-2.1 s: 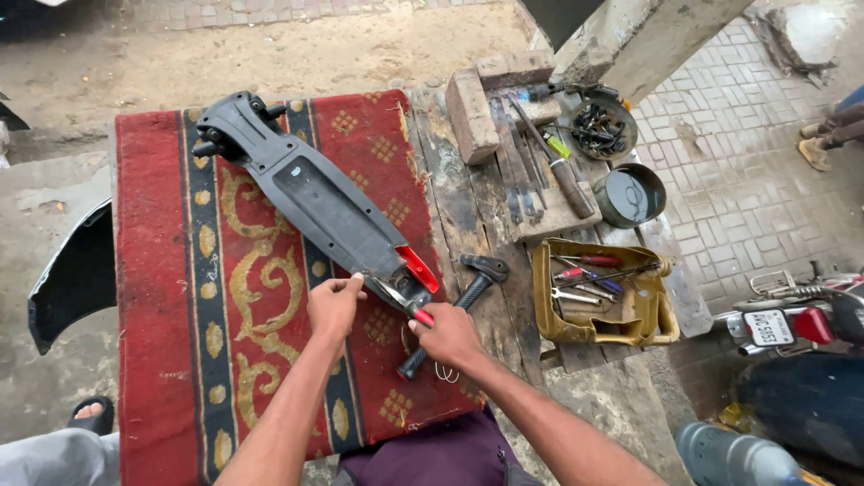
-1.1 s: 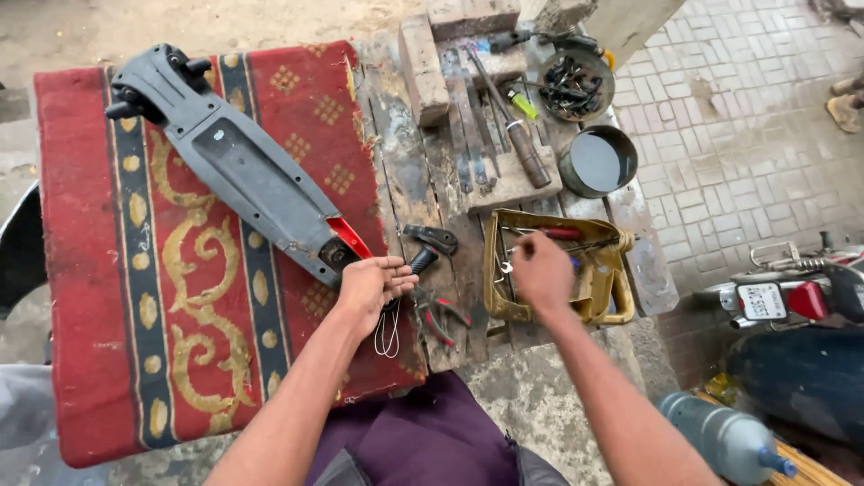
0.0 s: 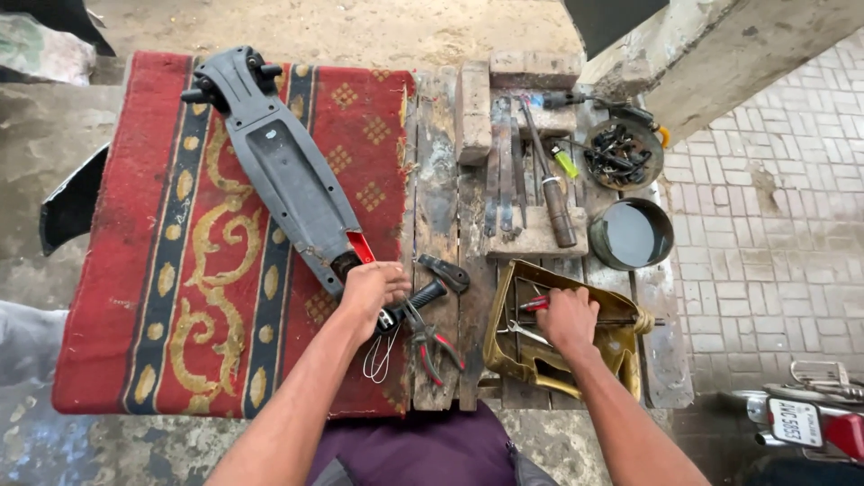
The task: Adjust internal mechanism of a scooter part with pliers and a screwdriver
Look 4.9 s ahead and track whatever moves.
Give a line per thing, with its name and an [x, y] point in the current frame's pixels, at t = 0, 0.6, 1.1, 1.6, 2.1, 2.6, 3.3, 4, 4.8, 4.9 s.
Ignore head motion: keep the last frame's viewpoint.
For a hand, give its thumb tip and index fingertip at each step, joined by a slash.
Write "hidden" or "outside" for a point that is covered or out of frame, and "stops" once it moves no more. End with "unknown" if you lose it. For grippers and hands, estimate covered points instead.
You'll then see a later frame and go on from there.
black and red scooter body: [294, 185] [294, 185] [294, 185] [294, 185] [314, 180] [311, 170] [319, 171] stops
blue-handled screwdriver: hidden [598, 283] [586, 316] [515, 311] [382, 275] [367, 272] [360, 271] [364, 276] [355, 258] [355, 257]
left hand: [398, 270]/[400, 268] [449, 261]/[449, 257] [508, 196]/[499, 209] [374, 266]/[374, 261] [366, 264]/[351, 250] [361, 261]/[357, 254] [344, 232]/[352, 248] [344, 233]/[351, 249] [340, 241]/[349, 247] [339, 241]/[349, 247]
right hand: [545, 316]/[552, 309] [603, 284]/[606, 279] [590, 319]/[591, 309] [511, 280]/[504, 276] [394, 292]/[393, 270] [385, 293]/[378, 274] [366, 288]/[367, 273] [367, 290]/[369, 270] [374, 288]/[368, 261] [369, 283]/[370, 268]

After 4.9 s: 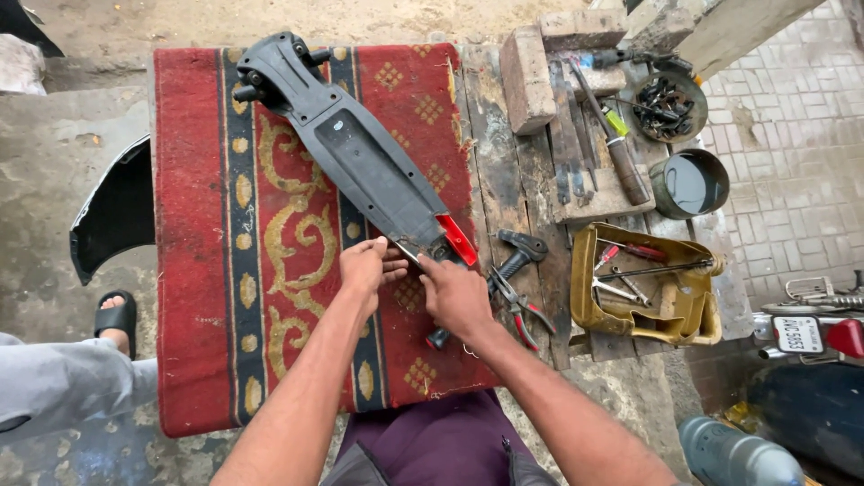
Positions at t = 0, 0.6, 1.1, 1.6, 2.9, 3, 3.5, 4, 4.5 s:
red-handled pliers: [518, 308] [518, 308] [518, 308] [518, 308] [518, 308] [518, 308] [507, 303] [486, 259] [438, 285]
blue-handled screwdriver: [412, 257] [412, 266] [423, 269] [419, 274] [417, 277] [412, 277] [367, 279] [373, 275] [374, 269]
left hand: [380, 240]/[388, 244] [386, 246]/[387, 243] [390, 246]/[390, 243] [391, 248]/[392, 248] [442, 255]/[447, 266] [435, 260]/[437, 273] [386, 260]/[383, 271] [390, 263]/[387, 264] [392, 263]/[388, 259]
right hand: [423, 279]/[419, 263] [412, 281]/[417, 272] [421, 281]/[424, 273] [414, 284]/[418, 271] [422, 290]/[425, 265] [443, 282]/[439, 264] [506, 325]/[522, 315] [473, 288]/[471, 269] [434, 300]/[425, 295]

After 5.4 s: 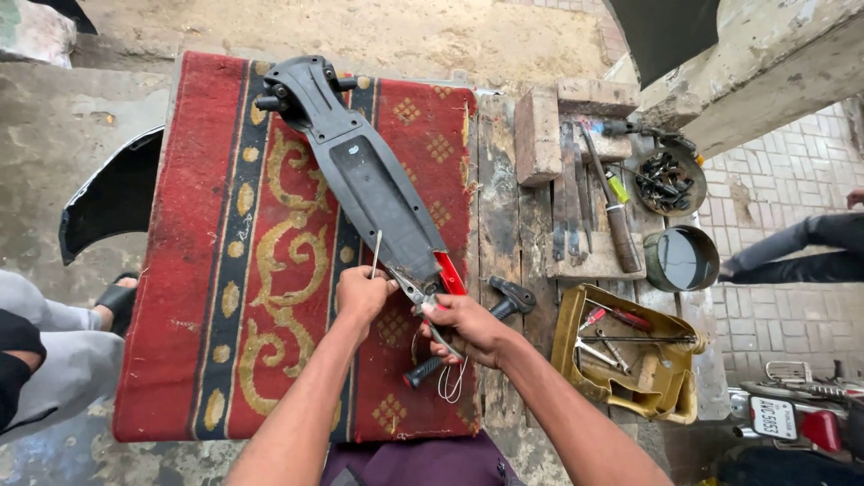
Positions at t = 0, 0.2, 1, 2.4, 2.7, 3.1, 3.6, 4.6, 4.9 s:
red-handled pliers: [423, 302] [426, 296] [428, 296] [439, 296] [466, 304] [530, 301] [611, 285] [542, 314] [519, 329]
blue-handled screwdriver: [374, 263] [376, 263] [387, 264] [397, 262] [399, 265] [394, 264] [440, 288] [519, 315] [517, 317]
left hand: [394, 284]/[390, 280] [394, 283]/[388, 281] [407, 285]/[401, 283] [415, 288]/[406, 283] [413, 290]/[406, 284] [411, 286]/[406, 291] [456, 280]/[456, 288] [435, 286]/[423, 294] [429, 287]/[399, 290]
right hand: [424, 309]/[423, 313] [422, 316]/[429, 306] [423, 316]/[442, 325] [441, 315]/[459, 312] [450, 316]/[454, 332] [504, 323]/[514, 335] [585, 293]/[578, 299] [502, 330]/[520, 334] [493, 339]/[513, 343]

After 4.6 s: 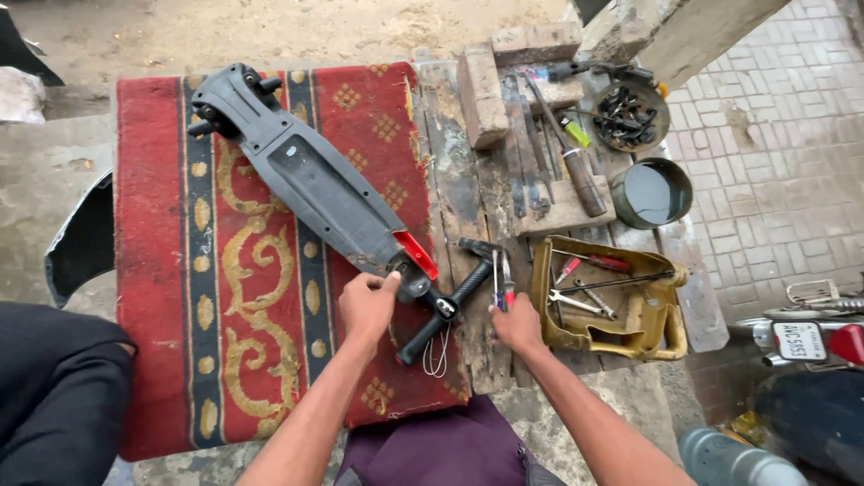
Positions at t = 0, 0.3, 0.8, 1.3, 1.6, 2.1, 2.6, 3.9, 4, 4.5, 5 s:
black and red scooter body: [328, 196] [328, 199] [334, 199] [335, 196] [335, 195] [337, 196] [335, 195] [341, 182] [338, 184] [332, 200] [326, 205]
red-handled pliers: [509, 288] [484, 309] [448, 303] stops
blue-handled screwdriver: [495, 292] [460, 308] [339, 366] stops
left hand: [399, 278]/[390, 288] [393, 281]/[367, 289] [371, 268]/[368, 276] [371, 265]/[366, 270] [373, 267]/[371, 271] [380, 261]/[376, 273] [388, 263]/[369, 270] [378, 252]/[377, 257] [374, 259]/[373, 263] [363, 283]/[361, 281] [369, 282]/[351, 283]
right hand: [482, 310]/[502, 311] [473, 320]/[497, 321] [423, 295]/[405, 263] [411, 308]/[398, 266] [410, 307]/[397, 264] [397, 312]/[403, 272] [439, 289]/[442, 273] [403, 295]/[415, 290] [401, 301]/[416, 292] [407, 312]/[415, 300] [413, 294]/[417, 278]

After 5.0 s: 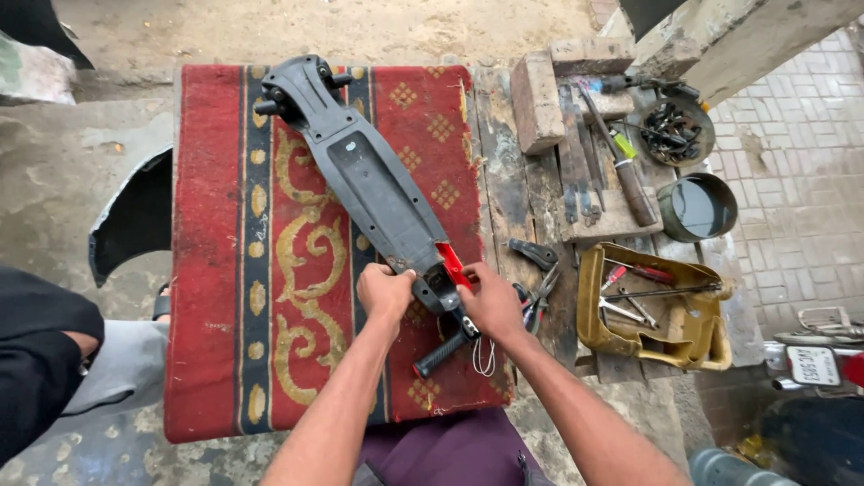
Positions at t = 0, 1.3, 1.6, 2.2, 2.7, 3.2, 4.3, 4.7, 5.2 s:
black and red scooter body: [375, 198] [404, 207] [397, 208] [394, 204] [389, 203] [395, 202] stops
left hand: [414, 275]/[395, 276] [439, 295]/[406, 279] [432, 297]/[398, 278] [431, 286]/[394, 281] [424, 287]/[396, 285] [428, 286]/[399, 284] [398, 257]/[396, 272] [398, 260]/[397, 275] [409, 256]/[408, 272]
right hand: [455, 290]/[459, 275] [473, 309]/[480, 315] [470, 309]/[471, 313] [436, 277]/[453, 271] [429, 275]/[447, 271] [428, 273]/[443, 275] [429, 271]/[448, 270] [424, 308]/[461, 266] [431, 305]/[467, 255]

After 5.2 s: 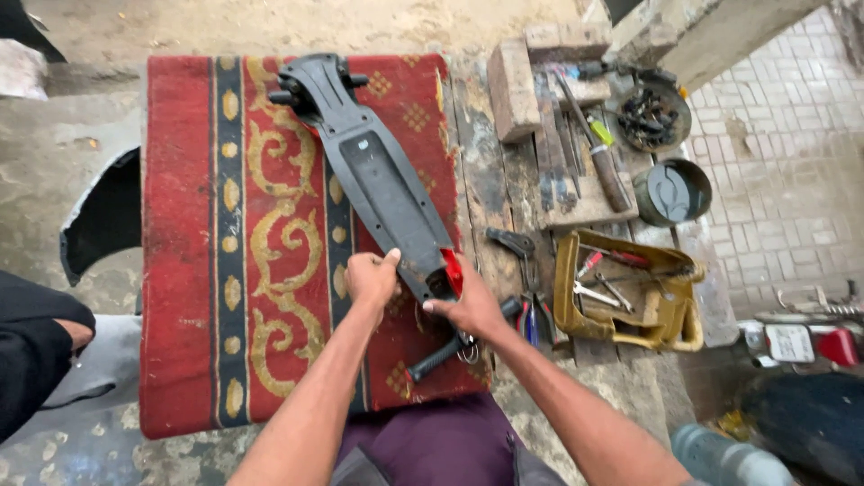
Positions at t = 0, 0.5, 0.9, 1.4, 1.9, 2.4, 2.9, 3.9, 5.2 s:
left hand: [395, 254]/[394, 271] [397, 256]/[400, 271] [407, 273]/[392, 270] [401, 276]/[391, 272] [431, 270]/[387, 265] [428, 275]/[392, 274] [429, 277]/[395, 276] [427, 274]/[393, 270] [420, 280]/[396, 282]
right hand: [417, 305]/[453, 253] [428, 271]/[444, 272] [430, 265]/[442, 279] [425, 273]/[446, 282] [426, 264]/[439, 273] [423, 268]/[438, 267] [422, 265]/[438, 269] [423, 264]/[437, 273] [421, 270]/[444, 275]

